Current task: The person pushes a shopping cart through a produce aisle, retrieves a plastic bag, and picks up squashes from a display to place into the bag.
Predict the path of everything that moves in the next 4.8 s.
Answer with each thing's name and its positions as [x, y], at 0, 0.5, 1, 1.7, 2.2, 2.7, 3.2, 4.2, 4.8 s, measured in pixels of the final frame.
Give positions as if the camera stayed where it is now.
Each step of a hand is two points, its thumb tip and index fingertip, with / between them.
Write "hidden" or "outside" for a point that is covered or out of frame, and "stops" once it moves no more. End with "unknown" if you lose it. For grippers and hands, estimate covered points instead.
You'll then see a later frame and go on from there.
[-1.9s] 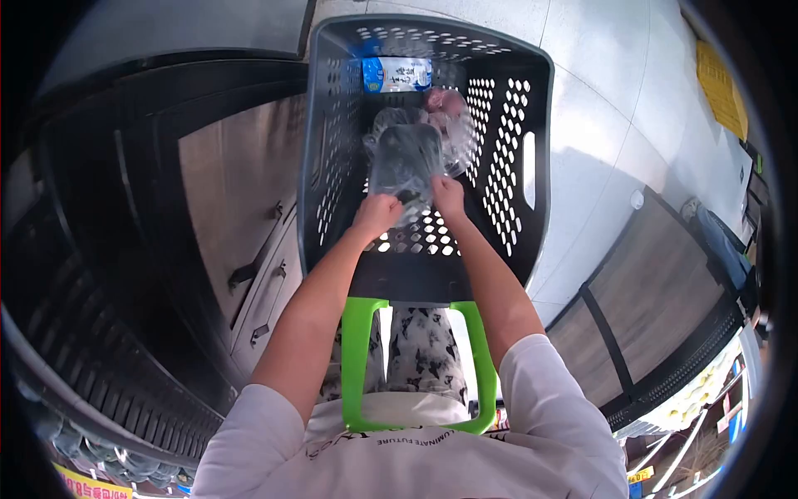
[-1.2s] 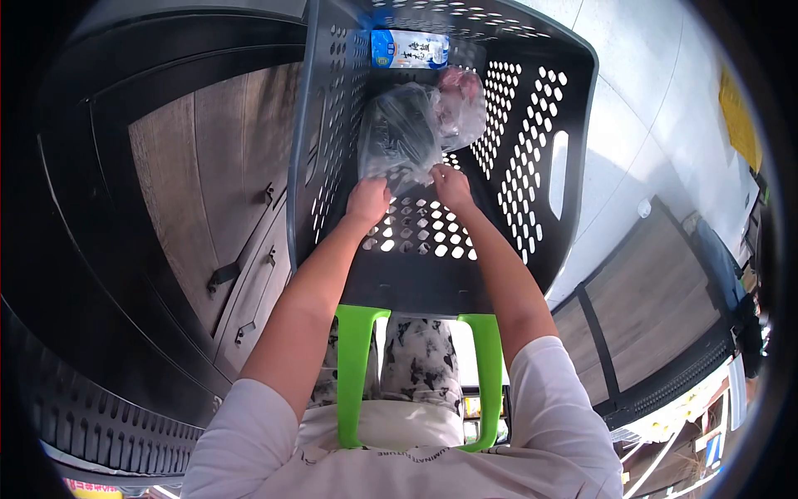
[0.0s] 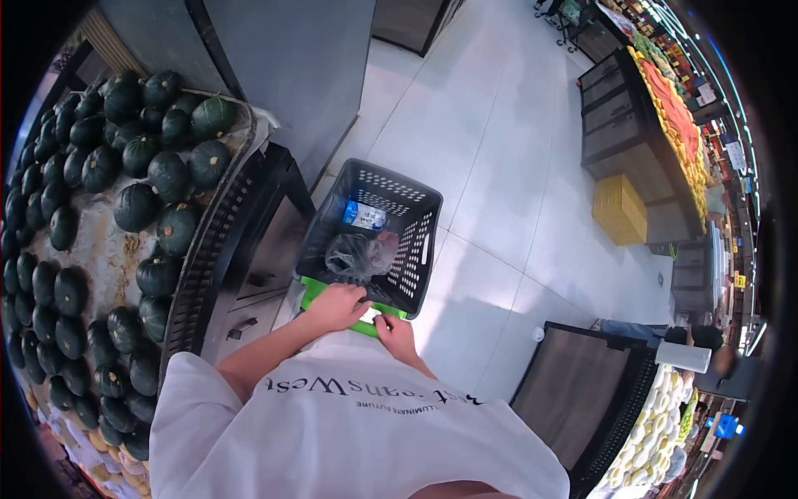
black shopping cart with green handle: [370, 243] [397, 200] [409, 149] [429, 111] [445, 84] [451, 66] [445, 51] [416, 37] [395, 28]
left hand: [367, 307]/[358, 301] [376, 220]/[372, 214] [406, 179]/[397, 175] [438, 132]/[424, 132] [451, 101]/[437, 103] [458, 74]/[446, 76] [462, 59]/[451, 63] [449, 39]/[444, 44] [418, 27]/[410, 29]
right hand: [378, 319]/[377, 319] [388, 242]/[391, 252] [393, 205]/[402, 200] [428, 155]/[426, 155] [449, 115]/[443, 116] [459, 89]/[454, 92] [466, 72]/[460, 71] [459, 47]/[456, 47] [432, 33]/[426, 33]

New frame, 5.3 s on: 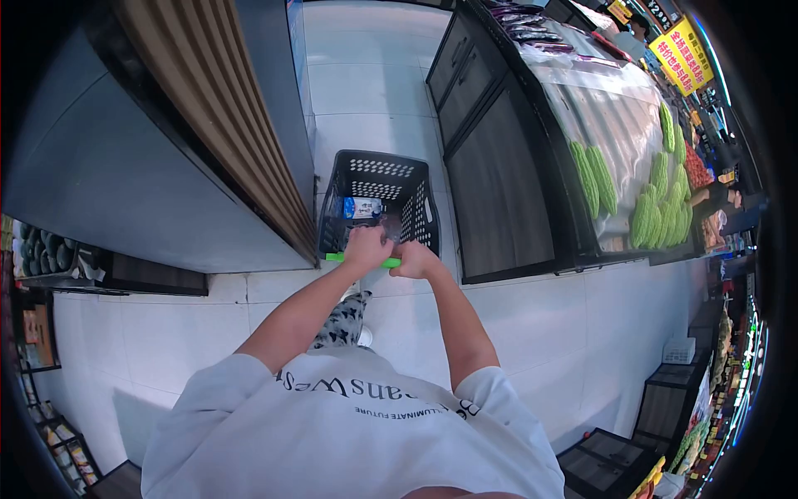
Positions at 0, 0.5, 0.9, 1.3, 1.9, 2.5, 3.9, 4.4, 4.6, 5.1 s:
black shopping cart with green handle: [379, 207] [374, 151] [374, 120] [374, 102] [386, 76] [385, 54] [366, 19] [362, 11] [360, 9] [354, 6]
left hand: [389, 242]/[381, 238] [386, 185]/[378, 183] [384, 150]/[376, 150] [384, 127]/[377, 128] [387, 95]/[382, 95] [385, 66]/[379, 69] [376, 27]/[369, 33] [372, 18]/[366, 24] [370, 15]/[364, 19] [364, 9]/[359, 13]
right hand: [394, 274]/[395, 262] [392, 211]/[394, 204] [388, 175]/[391, 170] [388, 152]/[387, 149] [393, 116]/[390, 115] [392, 84]/[389, 85] [381, 34]/[382, 36] [379, 22]/[377, 25] [377, 19]/[375, 22] [372, 15]/[370, 17]

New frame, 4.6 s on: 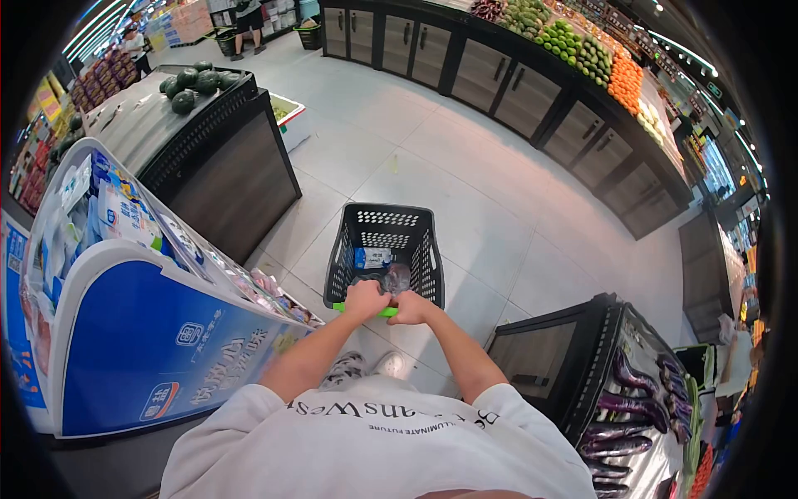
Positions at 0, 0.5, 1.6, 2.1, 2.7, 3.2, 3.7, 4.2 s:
black shopping cart with green handle: [385, 257] [386, 230] [359, 159] [349, 132] [343, 107] [331, 98] [320, 93] [312, 93]
left hand: [388, 296]/[377, 295] [393, 260]/[383, 260] [379, 177]/[370, 183] [367, 142]/[359, 149] [356, 111]/[349, 117] [352, 95]/[347, 103] [345, 87]/[340, 95] [342, 83]/[339, 88]
right hand: [391, 325]/[393, 314] [400, 286]/[401, 275] [387, 195]/[384, 191] [375, 156]/[376, 155] [366, 124]/[363, 125] [363, 106]/[359, 108] [353, 94]/[350, 96] [350, 93]/[349, 94]

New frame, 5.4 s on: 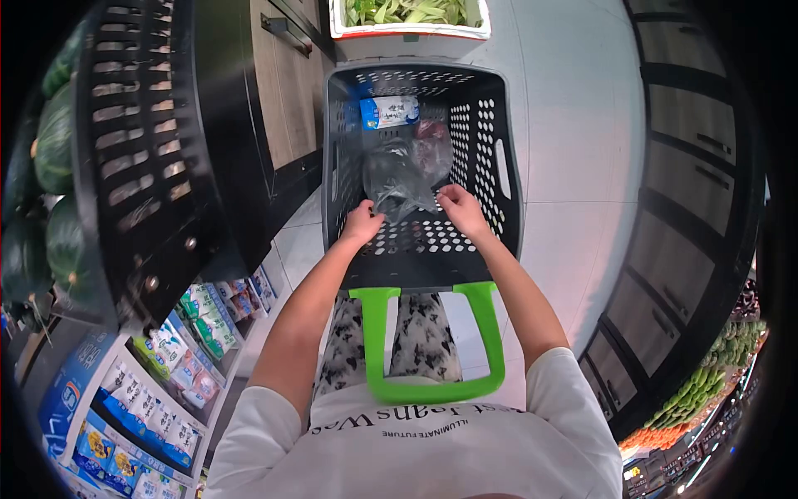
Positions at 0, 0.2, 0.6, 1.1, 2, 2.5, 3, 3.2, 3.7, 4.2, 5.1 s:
clear plastic bag of squashes: [394, 178] [394, 178] [395, 183] [394, 181] [438, 213] [379, 399] outside outside outside [95, 495] hidden
left hand: [382, 216]/[369, 203] [376, 210]/[358, 201] [383, 213]/[367, 203] [379, 211]/[377, 213] [405, 273]/[406, 276] outside outside outside outside unknown
right hand: [439, 198]/[442, 192] [433, 185]/[442, 186] [425, 193]/[443, 196] [422, 204]/[419, 204] [487, 254]/[487, 264] outside outside outside outside unknown

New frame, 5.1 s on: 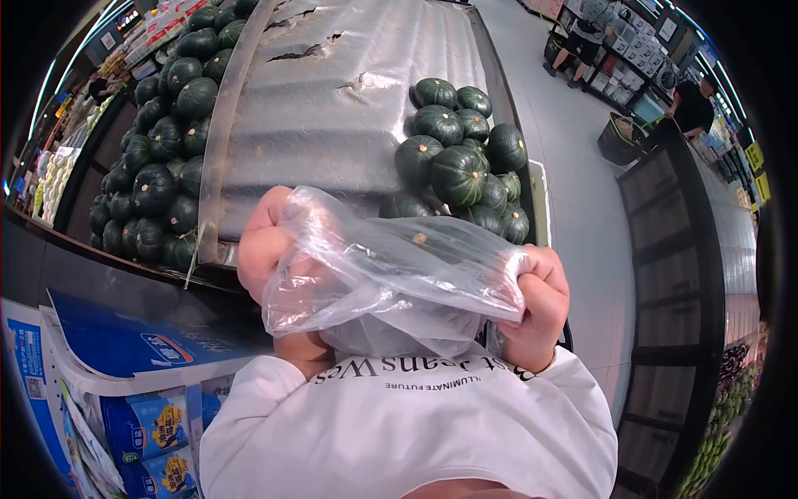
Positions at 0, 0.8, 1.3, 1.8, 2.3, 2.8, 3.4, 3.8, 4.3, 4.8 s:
clear plastic bag of squashes: [397, 281] [391, 257] [402, 255] [399, 252] [397, 272] [406, 274] [400, 259] stops
dark green squash: hidden hidden [436, 205] [440, 210] [436, 208] [478, 215] [412, 170] [401, 172] [407, 182] [416, 183]
left hand: [329, 233]/[324, 237] [323, 181]/[343, 192] [380, 222]/[401, 172] [376, 225]/[402, 167] [410, 229]/[416, 194] [411, 251]/[432, 176] [411, 200]/[390, 135] [402, 191]/[392, 149] [409, 213]/[390, 152] [417, 238]/[400, 149]
right hand: [507, 286]/[496, 303] [488, 241]/[476, 251] [494, 192]/[495, 209] [439, 227]/[432, 186] [432, 235]/[437, 180] [478, 226]/[503, 179] [404, 189]/[448, 143] [432, 169]/[432, 142] [434, 185]/[420, 146] [419, 227]/[460, 138]

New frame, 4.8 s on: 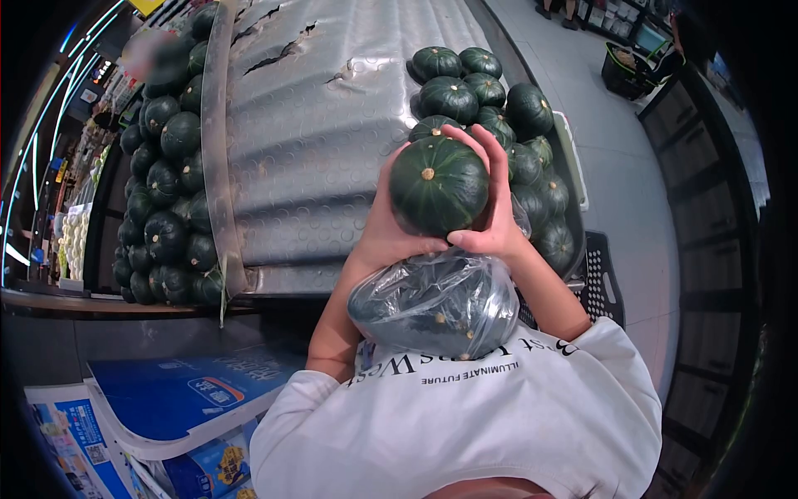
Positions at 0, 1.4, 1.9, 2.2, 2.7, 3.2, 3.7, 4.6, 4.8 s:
dark green squash: [438, 186] [433, 171] [417, 174] [423, 171] [417, 175] [409, 168] [474, 89] [498, 109] [494, 106]
left hand: [450, 249]/[410, 144] [438, 223]/[380, 163] [446, 216]/[379, 144] [424, 217]/[398, 157] [423, 211]/[384, 141] [429, 205]/[384, 134] [487, 114]/[466, 60] [497, 121]/[504, 88] [498, 113]/[500, 83]
right hand: [450, 242]/[478, 120] [436, 225]/[453, 132] [431, 225]/[487, 135] [441, 218]/[490, 143] [442, 211]/[452, 152] [451, 192]/[419, 145] [486, 117]/[488, 64] [510, 125]/[508, 92] [510, 121]/[508, 91]

